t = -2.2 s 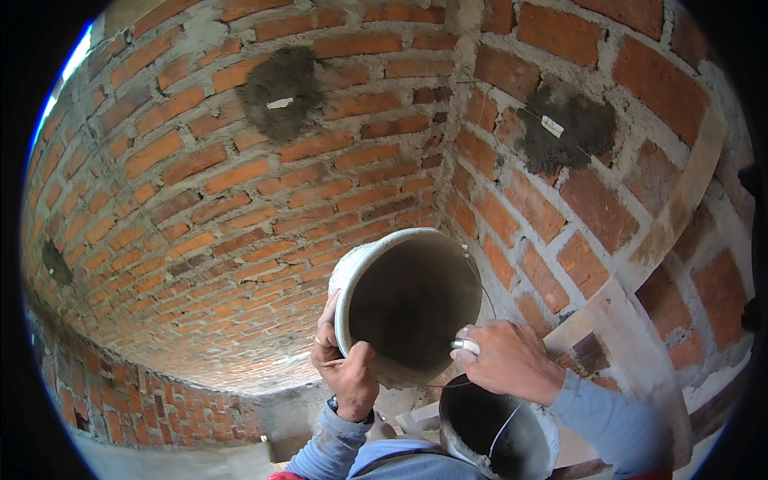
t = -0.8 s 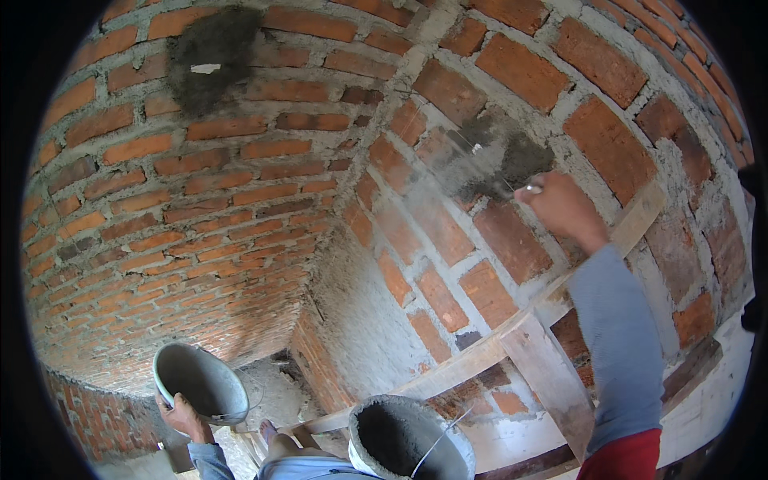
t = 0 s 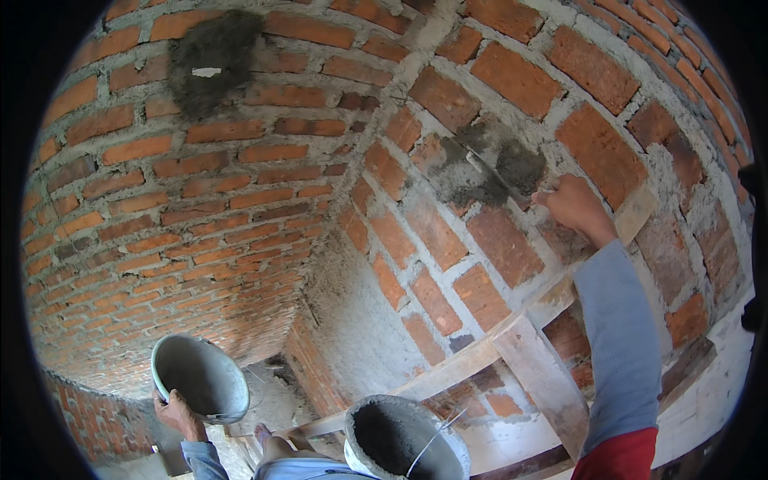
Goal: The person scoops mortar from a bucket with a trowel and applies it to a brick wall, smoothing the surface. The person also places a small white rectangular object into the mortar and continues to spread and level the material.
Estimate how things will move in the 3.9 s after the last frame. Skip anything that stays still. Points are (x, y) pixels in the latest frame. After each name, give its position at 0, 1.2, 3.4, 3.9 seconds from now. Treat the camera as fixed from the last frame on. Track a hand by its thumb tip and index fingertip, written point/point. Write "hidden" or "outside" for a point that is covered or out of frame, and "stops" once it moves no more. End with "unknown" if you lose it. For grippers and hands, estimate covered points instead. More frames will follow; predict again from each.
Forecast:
pale bucket of dry cement: (200, 378) (210, 382) (226, 394) (229, 390)
metal trowel: (504, 182) (498, 173) (499, 113) (517, 144)
left hand: (173, 393)/(161, 378) (184, 396)/(169, 376) (201, 406)/(185, 382) (203, 404)/(188, 380)
right hand: (537, 199)/(553, 201) (524, 190)/(537, 195) (538, 90)/(536, 96) (559, 110)/(552, 112)

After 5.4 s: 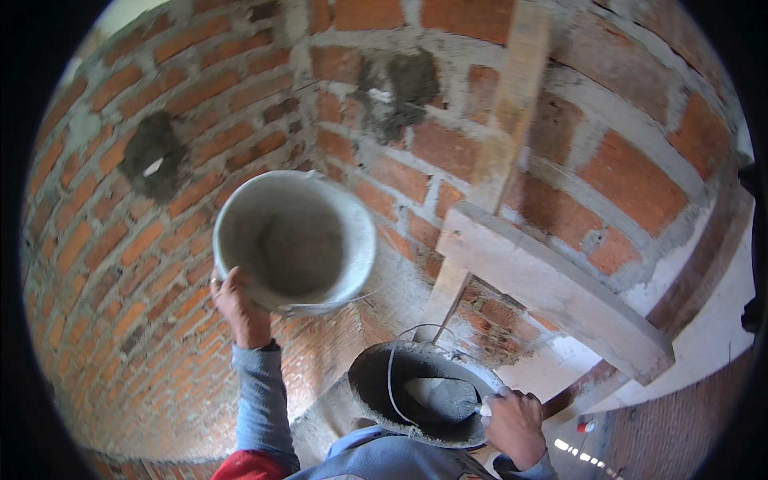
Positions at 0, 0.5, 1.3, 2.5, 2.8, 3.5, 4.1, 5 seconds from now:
pale bucket of dry cement: (295, 242) (334, 338) (372, 335) stops
metal trowel: (450, 398) (454, 402) (454, 397) (610, 313) (523, 438) hidden hidden hidden
mortar-crusted bucket of wet mortar: (426, 394) (426, 394) (425, 394) (489, 415) (487, 398) (481, 400) (491, 394) (489, 397)
left hand: (239, 272)/(233, 264) (306, 348)/(299, 349) (392, 383)/(376, 333) (464, 377)/(458, 354) (467, 371)/(463, 350) (462, 372)/(473, 355) (480, 372)/(483, 353) (466, 384)/(473, 361)
right hand: (487, 421)/(493, 410) (498, 431)/(500, 411) (493, 425)/(499, 408) (631, 415)/(649, 387) outside (488, 450)/(511, 433) (467, 444)/(488, 434) (474, 459)/(485, 455)

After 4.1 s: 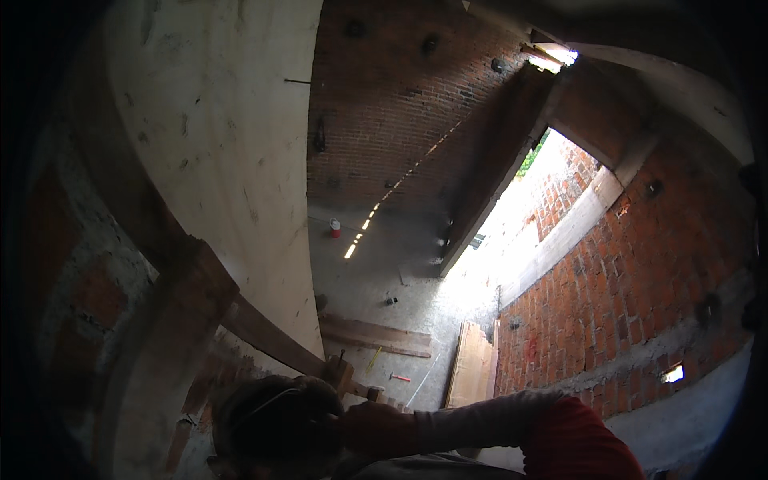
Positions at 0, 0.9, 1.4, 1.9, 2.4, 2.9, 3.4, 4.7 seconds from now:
metal trowel: hidden hidden (337, 415) (336, 401) (352, 440) (348, 447) (330, 436) (360, 269)
mortar-crusted bucket of wet mortar: (278, 426) (283, 432) (285, 433) (294, 433) (293, 441) (292, 438) (271, 440) outside
left hand: (253, 459)/(232, 454) (271, 471)/(244, 470) (273, 478)/(249, 477) outside/(251, 478) outside/(250, 470) (278, 476)/(250, 471) outside outside
right hand: (342, 447)/(325, 423) (358, 434)/(352, 419) (366, 442)/(353, 423) (386, 437)/(380, 431) (392, 461)/(392, 464) (402, 462)/(400, 459) (378, 430)/(392, 451) (395, 311)/(394, 317)

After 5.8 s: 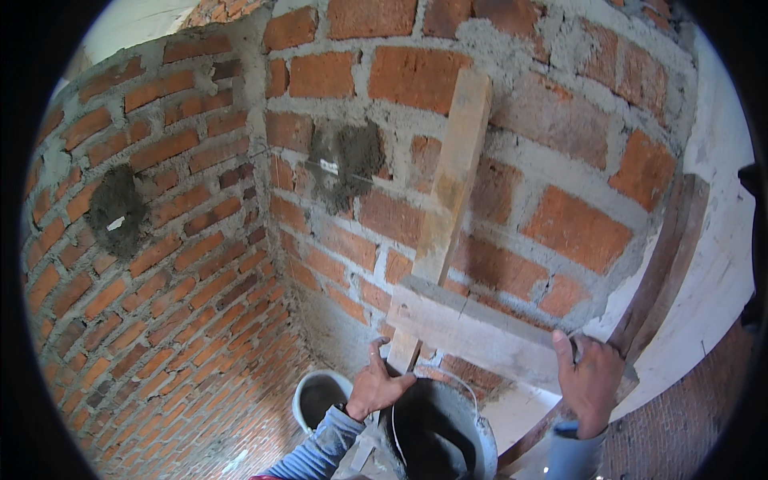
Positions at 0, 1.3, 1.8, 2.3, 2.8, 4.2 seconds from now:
metal trowel: (575, 349) hidden hidden hidden (425, 471) (405, 462)
mortar-crusted bucket of wet mortar: (438, 432) (368, 416) (394, 413) (422, 420) (436, 426) (438, 423)
left hand: (412, 375)/(381, 343) (350, 344)/(342, 327) (317, 334)/(315, 318) (366, 407)/(367, 377) (390, 436)/(379, 394) (390, 430)/(390, 385)
right hand: (558, 339)/(575, 351) (468, 326)/(489, 327) (405, 462)/(413, 456) outside/(442, 474) outside/(451, 468) outside

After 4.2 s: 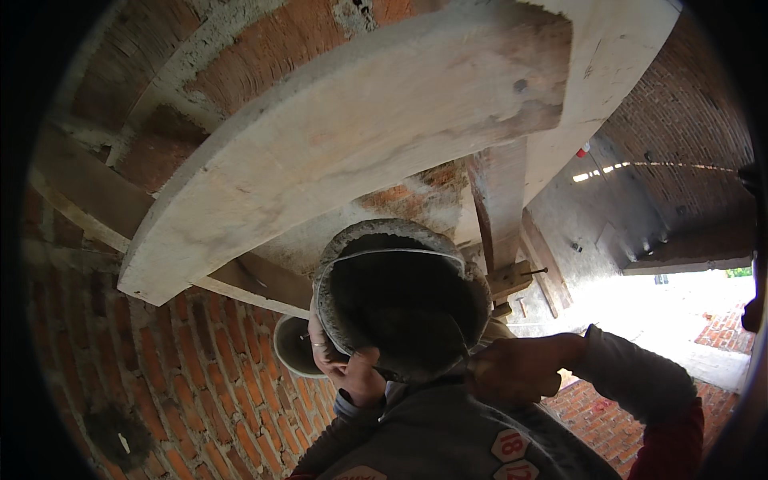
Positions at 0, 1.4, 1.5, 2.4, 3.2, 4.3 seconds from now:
metal trowel: (432, 340) (676, 177) (717, 174) (648, 134) (467, 340) (420, 357)
mortar-crusted bucket of wet mortar: (401, 301) (375, 364) (375, 364) (375, 364) (373, 337) (367, 325)
left hand: (367, 348)/(323, 294) (131, 147)/(126, 117) (187, 34)/(192, 5) (246, 14)/outside (310, 340)/(283, 307) (343, 375)/(304, 370)
right hand: (473, 379)/(469, 389) (646, 274)/(637, 256) (671, 271)/(666, 248) (585, 216)/(587, 210) (538, 416)/(544, 393) (456, 401)/(479, 404)

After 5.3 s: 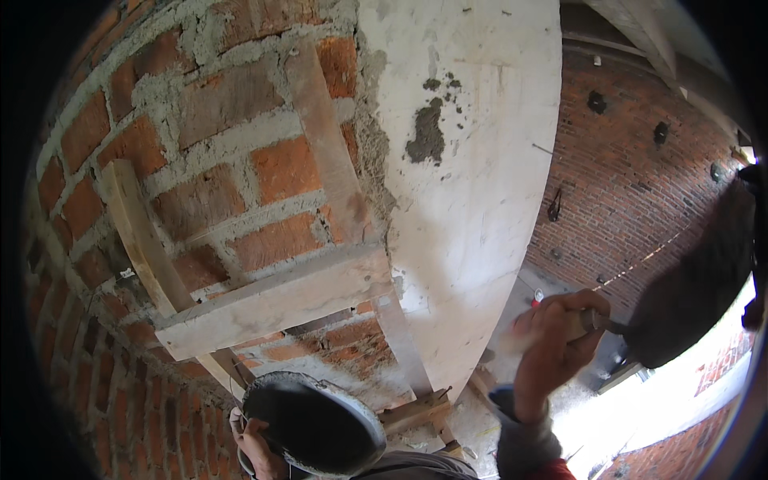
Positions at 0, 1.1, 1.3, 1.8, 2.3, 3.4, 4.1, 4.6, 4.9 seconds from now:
metal trowel: (684, 294) (370, 421) (379, 425) (351, 446) (402, 394) (421, 383) (371, 403) (339, 424) (336, 410)
mortar-crusted bucket of wet mortar: (314, 424) (317, 410) (320, 412) (319, 420) (315, 412) (322, 401) (321, 377) (314, 384) (314, 397)
left hand: (261, 426)/(252, 417) (300, 438)/(276, 427) (304, 444)/(280, 434) (307, 457)/(280, 450) (270, 426)/(251, 411) (283, 415)/(261, 390) (313, 410)/(279, 407) (281, 414)/(251, 390) (265, 410)/(238, 384)
right hand: (552, 312)/(565, 303) (396, 457)/(408, 449) (415, 463)/(423, 456) (382, 470)/(394, 479) (453, 467)/(442, 466) (465, 437)/(462, 428) (383, 446)/(386, 441) (358, 455)/(389, 464) (398, 456)/(400, 462)

